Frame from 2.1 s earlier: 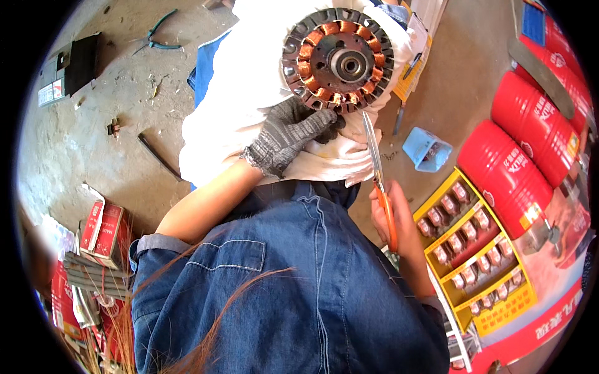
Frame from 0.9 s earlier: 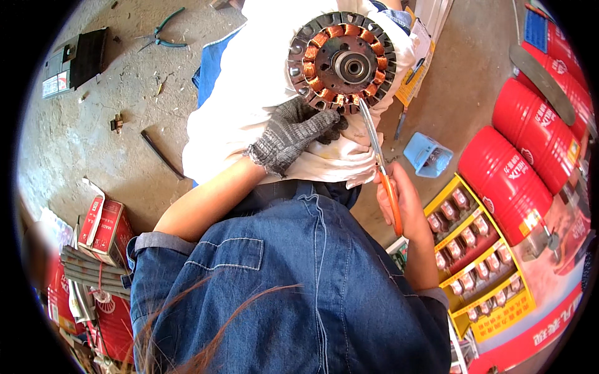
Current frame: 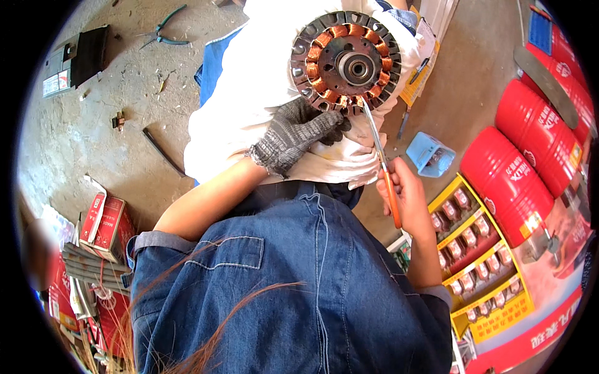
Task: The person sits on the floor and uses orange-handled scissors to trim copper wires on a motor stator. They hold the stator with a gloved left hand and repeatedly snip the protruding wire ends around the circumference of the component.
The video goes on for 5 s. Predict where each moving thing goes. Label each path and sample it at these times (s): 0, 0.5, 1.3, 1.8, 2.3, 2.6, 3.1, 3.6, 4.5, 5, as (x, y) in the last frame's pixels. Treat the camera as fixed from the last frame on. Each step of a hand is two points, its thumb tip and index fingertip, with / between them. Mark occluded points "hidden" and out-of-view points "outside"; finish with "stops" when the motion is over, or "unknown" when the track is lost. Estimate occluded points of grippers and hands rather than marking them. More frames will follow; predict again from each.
motor stator with copper coils: (346, 64) (346, 63) (342, 70) (353, 73) (339, 66) (349, 71) (353, 73) (351, 76) (353, 75) (350, 71)
orange-handled scissors: (383, 161) (377, 151) (367, 146) (361, 142) (359, 138) (367, 140) (365, 162) (372, 170) (372, 159) (372, 154)
left hand: (331, 115)/(333, 114) (326, 91)/(338, 103) (312, 98)/(331, 108) (347, 110)/(372, 45) (343, 86)/(370, 29) (348, 92)/(375, 34) (363, 61)/(370, 31) (359, 61)/(376, 33) (360, 75)/(374, 32) (359, 89)/(380, 34)
right hand: (375, 181)/(383, 180) (364, 168)/(386, 167) (357, 149)/(371, 143) (353, 149)/(372, 142) (351, 136)/(366, 126) (359, 153)/(374, 139) (351, 198)/(372, 170) (355, 200)/(375, 179) (359, 189)/(381, 171) (367, 160)/(380, 162)

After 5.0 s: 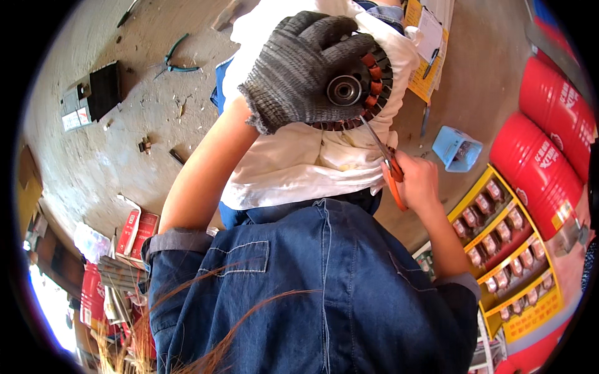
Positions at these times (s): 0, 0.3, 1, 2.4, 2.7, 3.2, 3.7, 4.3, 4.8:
orange-handled scissors: (388, 159) (381, 149) (394, 150) (391, 161) (387, 151) (382, 142) (382, 141) (398, 144) (405, 144)
left hand: (357, 100)/(369, 38) (346, 105)/(376, 43) (357, 96)/(368, 35) (358, 68)/(364, 29) (356, 67)/(365, 31) (350, 62)/(364, 35) (343, 58)/(359, 27) (340, 51)/(354, 22) (343, 54)/(355, 22)
right hand: (384, 166)/(398, 166) (378, 159)/(391, 153) (378, 159)/(394, 153) (374, 184)/(394, 175) (371, 171)/(397, 163) (367, 160)/(388, 147) (366, 154)/(385, 130) (386, 163)/(407, 149) (398, 167)/(425, 157)

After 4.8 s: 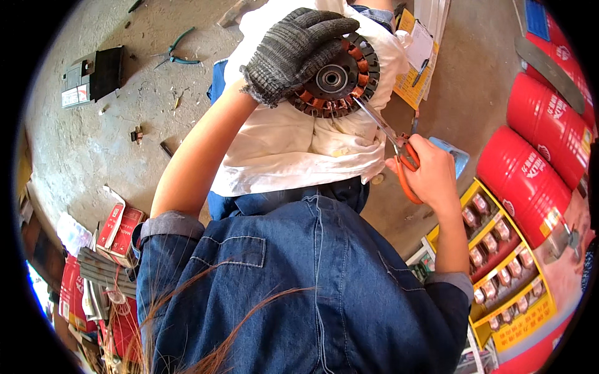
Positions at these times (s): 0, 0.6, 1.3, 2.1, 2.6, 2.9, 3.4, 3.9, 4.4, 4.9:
motor stator with copper coils: (333, 75) (333, 75) (332, 76) (326, 78) (330, 79) (328, 78) (319, 67) (317, 69) (321, 72) (320, 75)
orange-handled scissors: (394, 140) (403, 143) (402, 136) (379, 140) (373, 139) (370, 134) (371, 124) (380, 140) (375, 132) (364, 129)
left hand: (341, 47)/(354, 21) (341, 48)/(355, 21) (342, 45)/(352, 22) (350, 40)/(339, 26) (360, 35)/(342, 28) (362, 37)/(343, 32) (357, 24)/(336, 20) (352, 28)/(334, 23) (358, 27)/(335, 27) (359, 29)/(336, 29)
right hand: (387, 162)/(413, 153) (394, 160)/(415, 153) (397, 155)/(421, 149) (382, 147)/(395, 147) (374, 150)/(390, 147) (370, 144)/(384, 140) (370, 141)/(388, 138) (372, 158)/(392, 156) (370, 151)/(392, 149) (369, 131)/(383, 128)

